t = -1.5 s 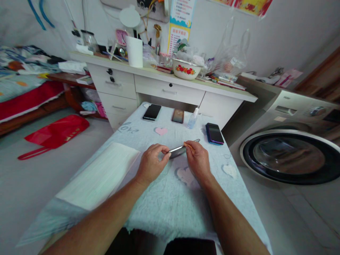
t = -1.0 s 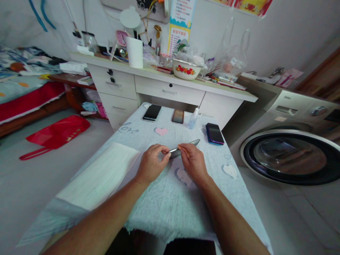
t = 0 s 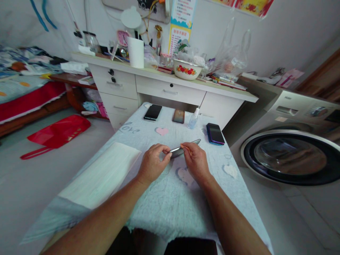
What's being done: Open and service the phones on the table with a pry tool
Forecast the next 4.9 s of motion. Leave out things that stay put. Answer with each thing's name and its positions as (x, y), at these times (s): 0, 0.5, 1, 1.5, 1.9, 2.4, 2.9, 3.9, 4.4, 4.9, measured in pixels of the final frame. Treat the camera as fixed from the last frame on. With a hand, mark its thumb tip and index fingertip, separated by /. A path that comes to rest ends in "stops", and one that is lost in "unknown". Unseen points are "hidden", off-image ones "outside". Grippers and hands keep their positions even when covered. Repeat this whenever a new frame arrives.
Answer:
thin pry tool: (186, 149) (189, 147) (187, 148) (182, 150) (184, 149) (189, 147) (192, 146) (192, 145) (191, 146) (189, 146)
right hand: (184, 149)/(180, 145) (186, 147)/(183, 144) (184, 149)/(180, 145) (180, 151)/(176, 147) (182, 150)/(178, 146) (187, 147)/(183, 144) (190, 145)/(186, 142) (190, 145)/(186, 143) (189, 146)/(185, 143) (187, 147)/(183, 143)

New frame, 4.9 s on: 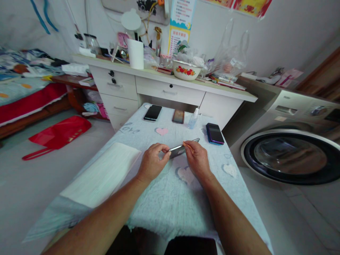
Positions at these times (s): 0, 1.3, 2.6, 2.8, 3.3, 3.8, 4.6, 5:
right hand: (186, 146)/(182, 143) (185, 146)/(182, 143) (186, 146)/(183, 143) (188, 145)/(184, 142) (192, 143)/(188, 141) (193, 143)/(190, 140) (196, 141)/(193, 138) (198, 141)/(194, 138)

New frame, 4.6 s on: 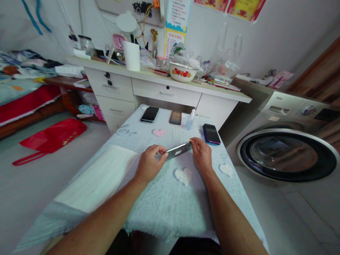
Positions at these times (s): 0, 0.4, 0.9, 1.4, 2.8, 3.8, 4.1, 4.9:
right hand: (193, 142)/(190, 139) (195, 142)/(191, 139) (195, 141)/(192, 138) (192, 143)/(188, 140) (185, 146)/(180, 143) (181, 148)/(177, 145) (184, 146)/(180, 144) (173, 154)/(166, 150)

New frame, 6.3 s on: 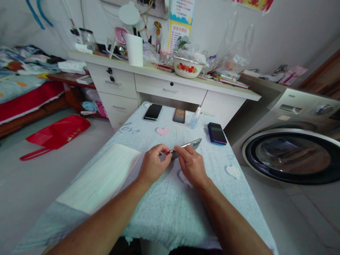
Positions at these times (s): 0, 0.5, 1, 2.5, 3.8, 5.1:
right hand: (180, 154)/(173, 150) (175, 156)/(169, 153) (180, 153)/(174, 147) (189, 148)/(184, 143) (186, 150)/(181, 144) (183, 152)/(177, 146)

